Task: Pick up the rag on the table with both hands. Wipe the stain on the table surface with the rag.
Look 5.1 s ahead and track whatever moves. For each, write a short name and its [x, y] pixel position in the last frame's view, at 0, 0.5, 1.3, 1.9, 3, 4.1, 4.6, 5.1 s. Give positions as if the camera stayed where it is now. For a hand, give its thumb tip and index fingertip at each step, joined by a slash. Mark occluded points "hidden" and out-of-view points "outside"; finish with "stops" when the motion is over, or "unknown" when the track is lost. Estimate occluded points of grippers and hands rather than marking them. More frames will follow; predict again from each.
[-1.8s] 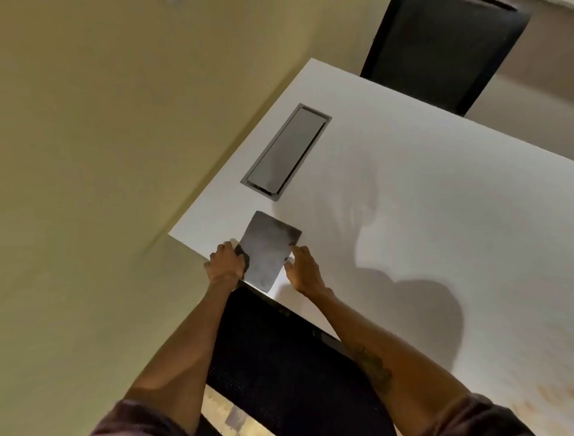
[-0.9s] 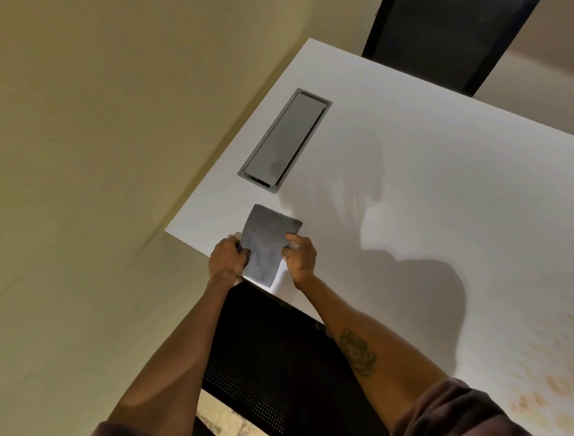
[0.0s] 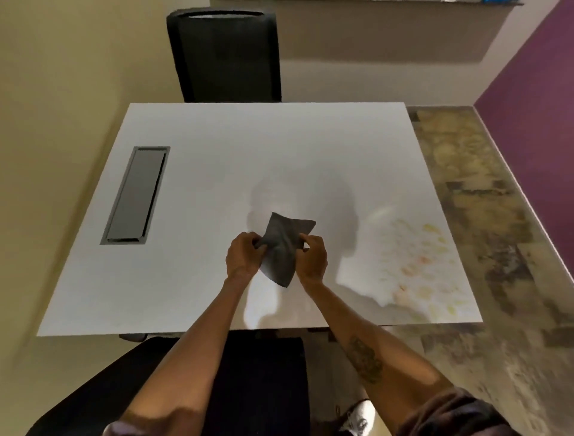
dark grey rag: [283, 247] [408, 271] [461, 302] [454, 298] [450, 298] [456, 293] [448, 302] [444, 260]
left hand: [263, 245]/[262, 246] [387, 262]/[383, 262] [440, 297]/[428, 296] [365, 254]/[365, 238] [357, 250]/[354, 235] [358, 250]/[356, 234] [356, 249]/[349, 233] [350, 245]/[348, 233]
right hand: [302, 246]/[301, 237] [429, 279]/[428, 268] [481, 311]/[479, 299] [437, 288]/[462, 280] [440, 283]/[460, 277] [444, 275]/[454, 262] [442, 285]/[467, 285] [436, 246]/[445, 234]

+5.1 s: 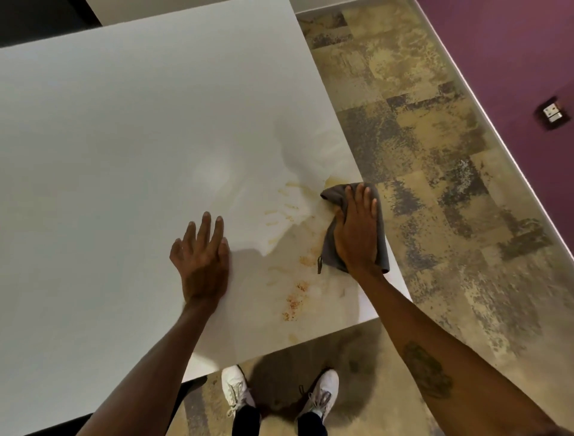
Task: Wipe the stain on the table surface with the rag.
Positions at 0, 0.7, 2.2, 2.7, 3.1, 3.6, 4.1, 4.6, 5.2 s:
dark grey rag: [354, 227] [331, 188] [308, 192] [293, 198] [298, 271] [289, 310] [283, 257] [278, 186] [262, 238]
left hand: [218, 242]/[214, 223] [218, 240]/[214, 219] [210, 259]/[203, 233] [209, 258]/[204, 234] [208, 259]/[204, 234] [198, 282]/[198, 254] [195, 278]/[191, 253] [196, 277]/[193, 250] [192, 277]/[188, 250]
right hand: [342, 210]/[353, 188] [310, 178]/[309, 157] [294, 170]/[309, 153] [269, 188]/[265, 166] [273, 266]/[263, 243] [275, 290]/[290, 268] [286, 236]/[307, 231] [267, 164]/[283, 151] [234, 230]/[232, 210]

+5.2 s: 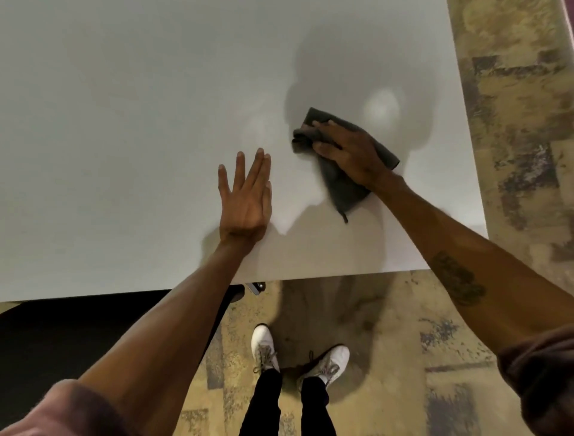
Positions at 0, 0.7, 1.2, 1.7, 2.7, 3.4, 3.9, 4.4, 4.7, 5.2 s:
dark grey rag: [343, 162] [328, 263] [301, 271] [350, 269] [505, 293] [463, 229] [459, 150] [442, 107] [428, 111] [403, 174]
left hand: [264, 186]/[263, 157] [262, 185]/[263, 158] [265, 186]/[268, 163] [265, 186]/[266, 167] [270, 188]/[271, 191] [277, 182]/[271, 164] [278, 171]/[275, 151] [277, 170]/[277, 148] [270, 172]/[275, 148] [268, 173]/[274, 149]
right hand: [317, 145]/[315, 125] [298, 257]/[287, 234] [284, 292]/[264, 287] [335, 286]/[318, 284] [516, 287]/[494, 272] [511, 211]/[496, 206] [494, 131]/[494, 111] [456, 79]/[447, 61] [425, 86]/[406, 76] [390, 148]/[372, 149]

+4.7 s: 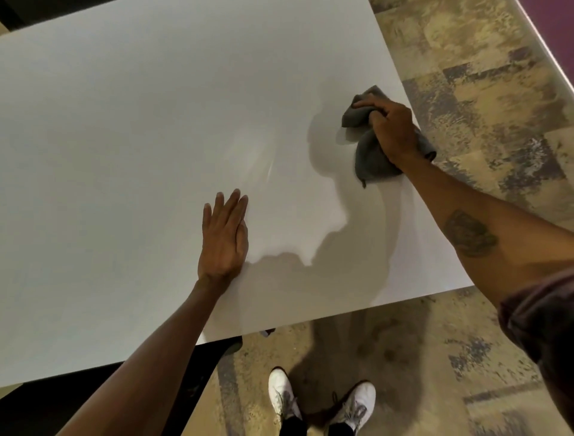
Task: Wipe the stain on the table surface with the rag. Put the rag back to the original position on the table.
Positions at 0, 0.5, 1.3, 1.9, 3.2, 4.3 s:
dark grey rag: [381, 139] [366, 205] [327, 223] [312, 141] [262, 387] [123, 329]
left hand: [239, 222]/[242, 198] [237, 224]/[240, 199] [238, 224]/[238, 200] [233, 222]/[230, 194] [213, 293]/[218, 273] [58, 326]/[109, 328]
right hand: [372, 118]/[353, 112] [348, 182]/[331, 185] [334, 206]/[344, 185] [304, 117]/[287, 118] [247, 352]/[223, 353] [88, 287]/[108, 257]

